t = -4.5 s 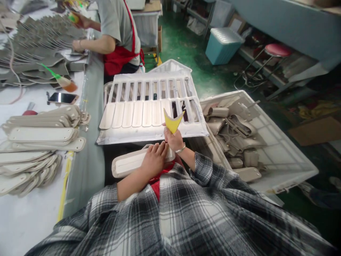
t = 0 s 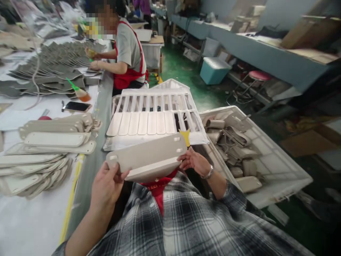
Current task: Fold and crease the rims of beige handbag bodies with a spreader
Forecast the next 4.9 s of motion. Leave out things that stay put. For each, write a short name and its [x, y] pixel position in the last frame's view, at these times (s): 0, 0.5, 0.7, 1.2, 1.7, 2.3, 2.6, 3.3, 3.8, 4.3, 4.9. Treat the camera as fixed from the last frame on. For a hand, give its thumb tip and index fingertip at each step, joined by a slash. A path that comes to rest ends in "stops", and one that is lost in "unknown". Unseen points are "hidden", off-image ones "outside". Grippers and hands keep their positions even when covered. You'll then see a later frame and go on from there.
beige studded base panel: [147, 153] [151, 160] [152, 161] [154, 162] [153, 162] [153, 161] [153, 160] [153, 160] [153, 160] [161, 157] [151, 161]
left hand: [119, 163]/[114, 160] [130, 167]/[128, 165] [130, 167]/[124, 164] [132, 170]/[125, 168] [129, 168]/[122, 164] [178, 165]/[174, 148] [179, 161]/[176, 151] [179, 160]/[175, 153] [180, 160]/[175, 154] [162, 156]/[155, 145] [124, 164]/[123, 172]
right hand: [187, 147]/[180, 155] [177, 151]/[181, 155] [176, 150]/[181, 154] [178, 152]/[182, 157] [178, 152]/[181, 157] [178, 154]/[182, 157] [178, 153]/[182, 157] [178, 154]/[182, 158] [178, 153]/[182, 157] [176, 154]/[183, 156] [173, 153]/[178, 153]

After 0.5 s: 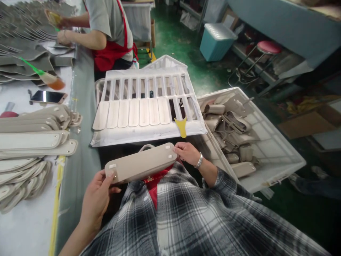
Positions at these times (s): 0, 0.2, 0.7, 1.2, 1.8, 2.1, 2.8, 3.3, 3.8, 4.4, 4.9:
beige handbag body: [145, 175] [144, 176] [146, 175] [145, 175] [142, 169] [141, 168] [141, 169] [142, 166] [154, 168] [150, 171] [149, 171]
beige studded base panel: [141, 162] [142, 163] [145, 163] [144, 162] [144, 162] [143, 160] [144, 161] [143, 160] [152, 157] [141, 163] [140, 162]
left hand: [115, 173]/[114, 169] [115, 173]/[110, 169] [118, 176]/[112, 171] [116, 173]/[109, 167] [172, 164]/[168, 144] [174, 160]/[170, 148] [174, 159]/[170, 151] [175, 158]/[170, 152] [154, 157]/[145, 143] [108, 171]/[108, 178] [109, 170]/[106, 180]

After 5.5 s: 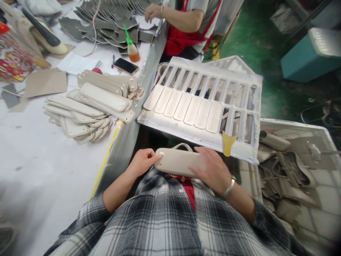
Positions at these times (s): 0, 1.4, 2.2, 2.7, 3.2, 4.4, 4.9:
beige handbag body: [179, 171] [186, 166] [183, 167] [185, 170] [185, 169] [188, 172] [185, 178]
beige studded base panel: [180, 161] [185, 161] [184, 161] [187, 162] [186, 163] [190, 164] [189, 165]
left hand: [162, 156]/[153, 162] [159, 157]/[150, 159] [160, 156]/[151, 158] [161, 157]/[159, 150] [180, 173]/[182, 153] [183, 164]/[180, 153] [163, 161]/[164, 151]
right hand: [191, 166]/[194, 151] [158, 169]/[161, 151] [170, 173]/[170, 146] [184, 174]/[183, 155] [186, 176]/[184, 154] [200, 167]/[198, 157] [218, 171]/[213, 163]

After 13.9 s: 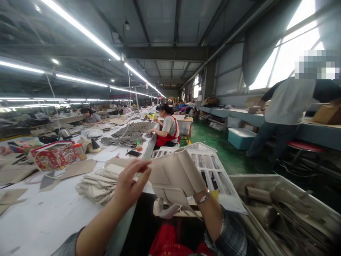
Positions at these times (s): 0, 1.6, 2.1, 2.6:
beige handbag body: [175, 178] [175, 226] [167, 240] [175, 210]
left hand: [150, 175]/[154, 168] [148, 194]/[153, 195] [156, 190]/[156, 190] [156, 192]/[170, 184]

